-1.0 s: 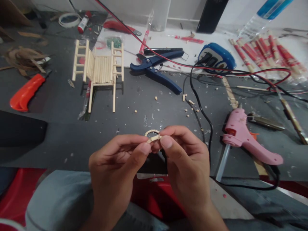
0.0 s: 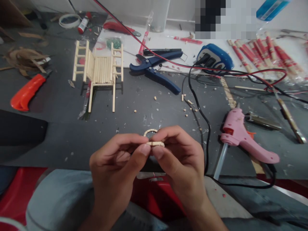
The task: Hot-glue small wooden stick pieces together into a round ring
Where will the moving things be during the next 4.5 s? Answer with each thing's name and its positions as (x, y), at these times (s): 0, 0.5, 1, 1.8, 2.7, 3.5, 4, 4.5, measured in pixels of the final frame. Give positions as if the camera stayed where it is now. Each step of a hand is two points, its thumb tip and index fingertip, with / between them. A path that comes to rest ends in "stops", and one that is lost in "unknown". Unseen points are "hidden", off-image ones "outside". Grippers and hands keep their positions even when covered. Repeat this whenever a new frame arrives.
curved arc of glued wooden stick pieces: (155, 144) (155, 144) (155, 145) (153, 144) (148, 138) (152, 150) stops
left hand: (148, 140)/(147, 140) (150, 144)/(147, 142) (150, 144)/(147, 144) (145, 142)/(143, 139) (143, 141)/(138, 138) (144, 142)/(142, 135) (148, 143)/(146, 135) (147, 144)/(145, 130)
right hand: (150, 147)/(155, 143) (150, 147)/(156, 143) (152, 147)/(156, 146) (150, 149)/(158, 137) (149, 144)/(155, 138) (158, 131)/(154, 130) (158, 132)/(152, 131) (157, 130)/(151, 131)

